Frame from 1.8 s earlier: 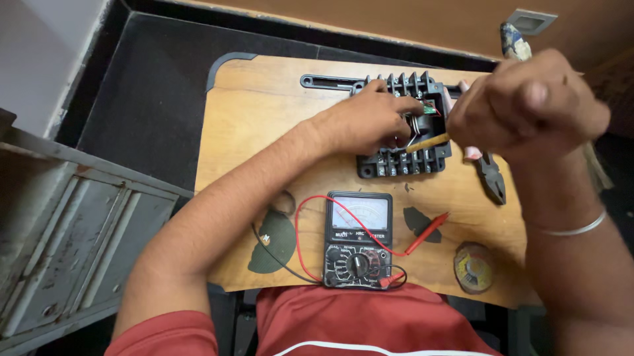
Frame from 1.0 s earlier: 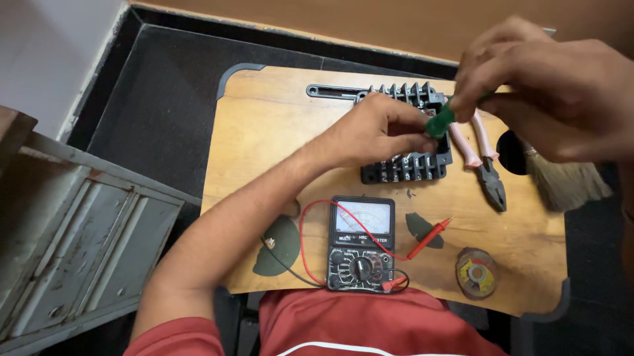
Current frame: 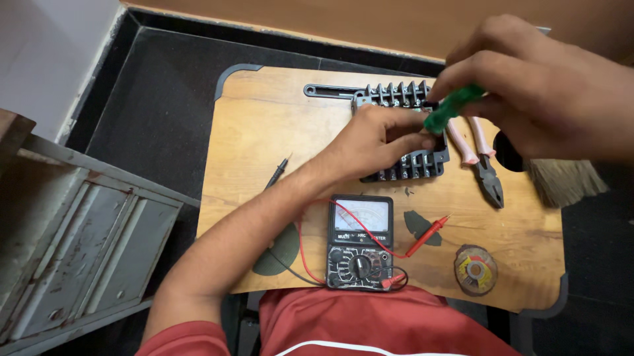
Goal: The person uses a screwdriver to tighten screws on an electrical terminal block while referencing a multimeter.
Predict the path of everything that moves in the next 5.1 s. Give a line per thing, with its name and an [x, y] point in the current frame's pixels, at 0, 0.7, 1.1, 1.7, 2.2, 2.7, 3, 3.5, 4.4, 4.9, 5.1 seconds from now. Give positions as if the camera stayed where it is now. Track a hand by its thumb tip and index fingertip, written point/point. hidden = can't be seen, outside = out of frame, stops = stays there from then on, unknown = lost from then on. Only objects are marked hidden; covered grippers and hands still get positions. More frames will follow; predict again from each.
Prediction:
green-handled screwdriver with yellow shaft: [444, 113] [445, 107] [448, 117] [457, 108] [442, 116] [449, 121] [448, 127] [451, 135] [465, 133] [523, 129] [449, 135]
left hand: [433, 143]/[441, 126] [431, 149]/[420, 135] [434, 149]/[433, 139] [442, 152]/[430, 130] [436, 149]/[413, 133] [443, 157]/[412, 135] [407, 185]/[392, 149] [394, 188]/[386, 159] [386, 162]/[386, 154] [391, 158]/[390, 147] [404, 162]/[393, 143]
right hand: [469, 113]/[440, 86] [453, 123]/[450, 57] [473, 123]/[446, 89] [454, 137]/[443, 90] [458, 121]/[471, 72] [455, 115]/[479, 76] [483, 137]/[459, 114] [476, 142]/[454, 120] [492, 138]/[501, 100] [545, 84]/[533, 66] [443, 157]/[441, 131]

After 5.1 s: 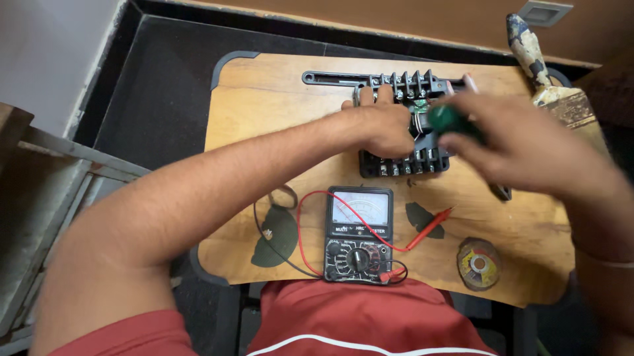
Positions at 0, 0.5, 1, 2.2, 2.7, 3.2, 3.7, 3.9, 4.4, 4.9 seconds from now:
green-handled screwdriver with yellow shaft: [448, 121] [423, 145] [430, 143] [407, 176] [408, 181] [433, 167] [527, 157] [515, 180] [506, 179] [584, 121]
small metal terminal screw: hidden hidden hidden [395, 154] [397, 154] [407, 151] [479, 133] [476, 151] [471, 183] [452, 208]
left hand: [402, 149]/[392, 129] [389, 145]/[387, 143] [391, 160]/[390, 148] [386, 153]/[391, 151] [387, 153]/[391, 149] [395, 155]/[397, 148] [471, 145]/[473, 129] [447, 135]/[461, 113] [380, 149]/[393, 147] [379, 149]/[402, 146]
right hand: [441, 144]/[440, 116] [433, 154]/[405, 136] [427, 156]/[410, 142] [395, 173]/[399, 159] [399, 174]/[398, 160] [420, 172]/[412, 149] [486, 141]/[492, 123] [496, 188]/[486, 163] [490, 187]/[478, 162] outside/[621, 71]

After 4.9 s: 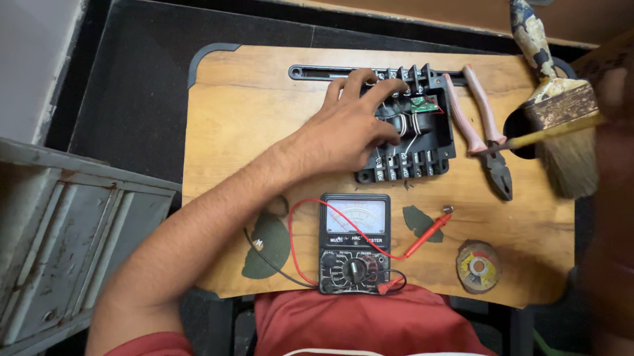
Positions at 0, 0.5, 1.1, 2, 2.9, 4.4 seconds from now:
green-handled screwdriver with yellow shaft: [584, 123] [507, 125] [490, 123] [460, 124] [432, 83] [424, 83]
left hand: [371, 149]/[395, 146] [362, 150]/[389, 149] [368, 150]/[386, 150] [380, 157]/[391, 142] [388, 180]/[384, 106] [387, 181]/[389, 108]
right hand: outside/[625, 70] [574, 75]/[532, 90] [533, 82]/[507, 97] [480, 102]/[465, 105] outside/[459, 38] outside/[434, 38]

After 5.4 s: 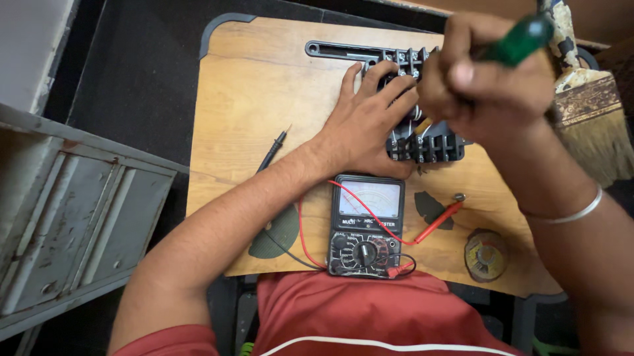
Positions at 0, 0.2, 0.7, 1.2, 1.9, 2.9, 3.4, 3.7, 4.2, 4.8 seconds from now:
green-handled screwdriver with yellow shaft: [475, 77] [462, 132] [488, 150] [502, 208] [529, 162] [479, 192] [497, 172] [510, 169] [477, 201] [493, 147]
small metal terminal screw: [459, 197] [459, 197] [459, 197] [459, 197] [459, 197] [459, 178] [460, 168] [444, 195] [444, 196] [451, 152]
right hand: [470, 68]/[473, 80] [431, 158]/[462, 145] [460, 167]/[490, 160] [458, 233]/[489, 215] [540, 185]/[548, 171] [462, 204]/[479, 189] [475, 185]/[472, 161] [478, 176]/[477, 162] [453, 220]/[448, 193] [467, 165]/[463, 147]

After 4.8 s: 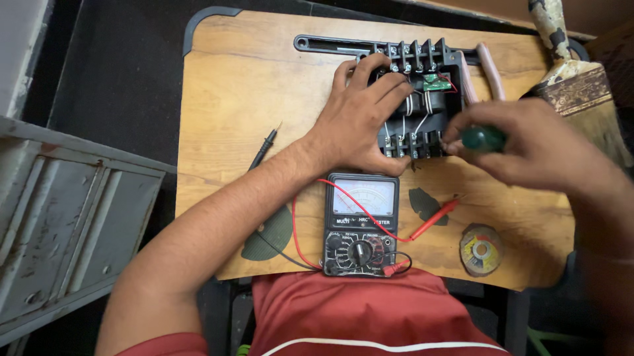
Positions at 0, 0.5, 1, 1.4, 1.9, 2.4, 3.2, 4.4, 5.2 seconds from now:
green-handled screwdriver with yellow shaft: [484, 139] [432, 113] [425, 126] [412, 117] [403, 109] [407, 113] [411, 111] [433, 90] [488, 79]
small metal terminal screw: [443, 145] [405, 133] hidden hidden hidden hidden hidden hidden [412, 138]
left hand: [402, 161]/[405, 88] [403, 160]/[405, 86] [402, 163]/[406, 88] [400, 160]/[400, 98] [399, 163]/[409, 94] [398, 162]/[403, 102] [402, 161]/[405, 92] [389, 140]/[408, 94] [382, 139]/[410, 93]
right hand: [459, 159]/[455, 140] [420, 134]/[407, 127] [426, 142]/[404, 129] [402, 135]/[401, 101] [400, 132]/[394, 97] [411, 131]/[401, 98] [404, 132]/[405, 96] [402, 134]/[424, 95] outside/[548, 55]

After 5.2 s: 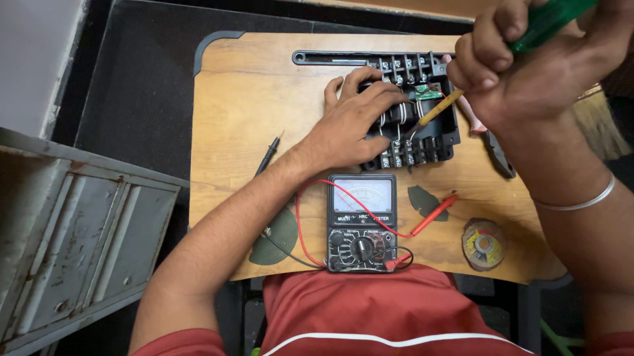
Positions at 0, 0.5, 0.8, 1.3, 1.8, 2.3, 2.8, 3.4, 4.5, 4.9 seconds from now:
green-handled screwdriver with yellow shaft: [474, 82] [470, 83] [456, 88] [466, 97] [468, 92] [457, 89] [457, 103] [449, 93] [452, 90] [459, 92]
left hand: [379, 144]/[402, 99] [378, 144]/[402, 99] [380, 144]/[403, 99] [381, 144]/[401, 100] [381, 143]/[401, 100] [381, 145]/[402, 101] [380, 145]/[402, 100] [383, 142]/[405, 100] [438, 126]/[432, 109] [425, 130]/[430, 121]
right hand: outside/[525, 56] [605, 17]/[506, 68] [500, 67]/[536, 2] [481, 93]/[514, 9] [466, 64]/outside [469, 57]/outside [457, 81]/[508, 23] [422, 112]/[451, 24] [441, 84]/[482, 10] [447, 88]/[468, 20]

